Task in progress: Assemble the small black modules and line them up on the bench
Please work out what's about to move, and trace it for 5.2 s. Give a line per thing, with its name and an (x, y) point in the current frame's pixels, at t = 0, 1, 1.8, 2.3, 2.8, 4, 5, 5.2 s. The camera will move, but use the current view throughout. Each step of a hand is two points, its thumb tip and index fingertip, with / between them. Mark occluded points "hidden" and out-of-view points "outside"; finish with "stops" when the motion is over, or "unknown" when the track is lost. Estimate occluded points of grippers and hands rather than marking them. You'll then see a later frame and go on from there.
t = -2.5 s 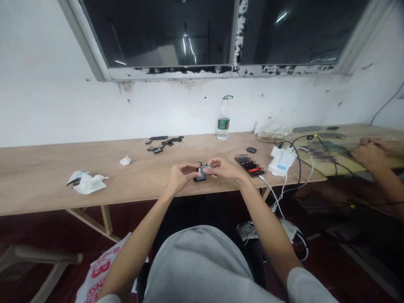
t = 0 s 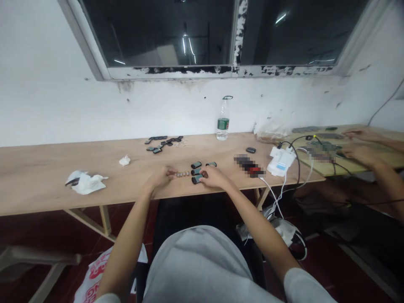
small black module: (198, 179) (196, 168) (198, 181) stops
small black module: (211, 171) (211, 171) (211, 171) (211, 171) (211, 171) (209, 166) (198, 166) (198, 165)
left hand: (177, 177)/(178, 175) (190, 171)/(195, 168) (197, 183)/(201, 177) (199, 183)/(203, 176) (181, 176)/(181, 174) (176, 174)/(179, 172) (189, 169)/(194, 166) (189, 167)/(195, 163)
right hand: (200, 179)/(200, 177) (196, 168)/(198, 167) (200, 180)/(200, 180) (212, 165)/(211, 169) (213, 171)/(216, 171) (212, 164)/(214, 163) (200, 164)/(203, 163) (199, 163)/(202, 163)

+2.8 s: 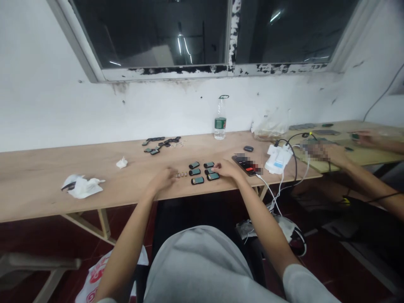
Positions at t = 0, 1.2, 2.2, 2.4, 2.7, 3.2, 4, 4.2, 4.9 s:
small black module: (210, 171) (207, 166) (196, 166) (196, 165) (195, 167) (196, 164) (210, 171) hidden hidden
left hand: (180, 177)/(180, 175) (174, 175)/(177, 173) (187, 170)/(192, 166) (187, 168)/(193, 163) (189, 168)/(193, 165) (190, 169)/(188, 163) (182, 177)/(183, 174) stops
right hand: (212, 171)/(214, 171) (210, 164)/(212, 163) (198, 164)/(201, 164) (197, 163)/(200, 163) (195, 164)/(198, 164) (200, 163)/(202, 162) (211, 169)/(213, 168) (203, 170)/(198, 170) (201, 174)/(197, 171)

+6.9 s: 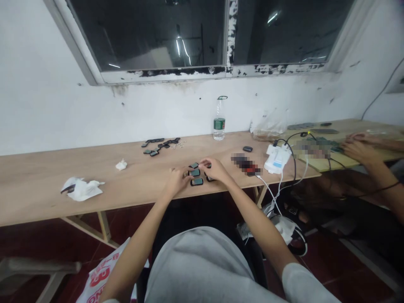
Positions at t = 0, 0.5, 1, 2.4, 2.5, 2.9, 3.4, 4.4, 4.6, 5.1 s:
small black module: (209, 165) (209, 165) (210, 165) (203, 161) (200, 164) (197, 166) (194, 169) (210, 166) (210, 166) hidden
left hand: (193, 176)/(194, 171) (195, 174)/(197, 175) (180, 174)/(182, 170) (184, 169)/(186, 167) (187, 169)/(189, 165) (189, 170)/(193, 166) (192, 174)/(189, 167) (187, 177)/(188, 172) stops
right hand: (200, 166)/(201, 165) (212, 158)/(210, 159) (214, 166)/(209, 165) (205, 161)/(205, 159) (201, 163)/(202, 161) (196, 166)/(197, 164) (195, 170)/(194, 168) (214, 162)/(214, 166) (216, 163)/(217, 168) (195, 168)/(194, 166)

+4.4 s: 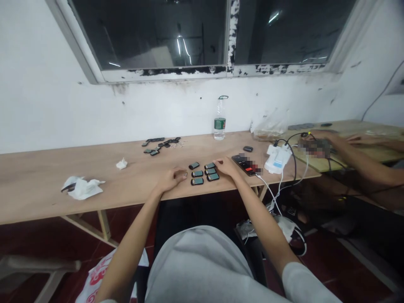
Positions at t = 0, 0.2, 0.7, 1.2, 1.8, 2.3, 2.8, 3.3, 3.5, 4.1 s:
left hand: (187, 176)/(188, 172) (187, 176)/(188, 173) (186, 176)/(189, 174) (187, 175)/(188, 172) (189, 171)/(190, 169) (191, 175)/(189, 166) (194, 167)/(195, 161) unknown
right hand: (214, 162)/(214, 166) (216, 162)/(217, 167) (195, 167)/(194, 166) (196, 165)/(196, 164) (195, 168)/(195, 167) (193, 170)/(191, 168) (201, 161)/(199, 158) (213, 172)/(208, 167) (210, 179)/(205, 169) (208, 168)/(203, 165)

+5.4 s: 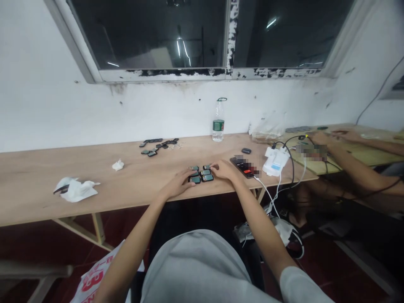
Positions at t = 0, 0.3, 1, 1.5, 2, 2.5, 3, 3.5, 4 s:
small black module: (208, 167) (213, 165) (198, 168) (196, 172) (196, 170) (210, 163) (206, 166) stops
left hand: (195, 183)/(198, 173) (196, 183)/(199, 175) (192, 174)/(195, 169) (191, 178)/(195, 172) (192, 178)/(195, 173) (176, 173)/(179, 173) (177, 177)/(179, 175) (177, 176)/(179, 175) (181, 172)/(179, 173)
right hand: (211, 168)/(208, 169) (213, 169)/(213, 165) (198, 169)/(195, 164) (196, 171)/(192, 168) (195, 169)/(193, 168) (212, 162)/(212, 160) (210, 166)/(209, 168) (204, 171)/(209, 173) (205, 167)/(209, 166)

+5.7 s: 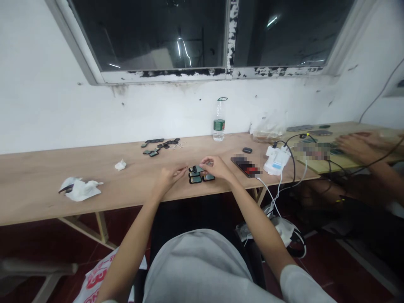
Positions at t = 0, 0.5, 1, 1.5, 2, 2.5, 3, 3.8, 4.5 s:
small black module: (208, 178) (208, 178) (208, 178) (209, 178) (204, 173) (199, 174) (200, 174) (212, 177) hidden
small black module: (200, 168) (209, 171) (206, 172) (206, 172) (206, 172) (206, 172) (206, 172) (206, 172) hidden
left hand: (185, 171)/(187, 167) (176, 177)/(176, 173) (178, 176)/(181, 173) (181, 176)/(183, 176) (188, 176)/(189, 173) (194, 178)/(197, 172) (193, 180)/(197, 175) (171, 170)/(172, 172) (178, 176)/(180, 175)
right hand: (199, 166)/(201, 166) (210, 168)/(211, 169) (209, 173)/(212, 174) (210, 180)/(213, 177) (204, 170)/(202, 170) (199, 170)/(196, 170) (199, 169)/(196, 170) (212, 174)/(213, 173) (199, 179)/(198, 178)

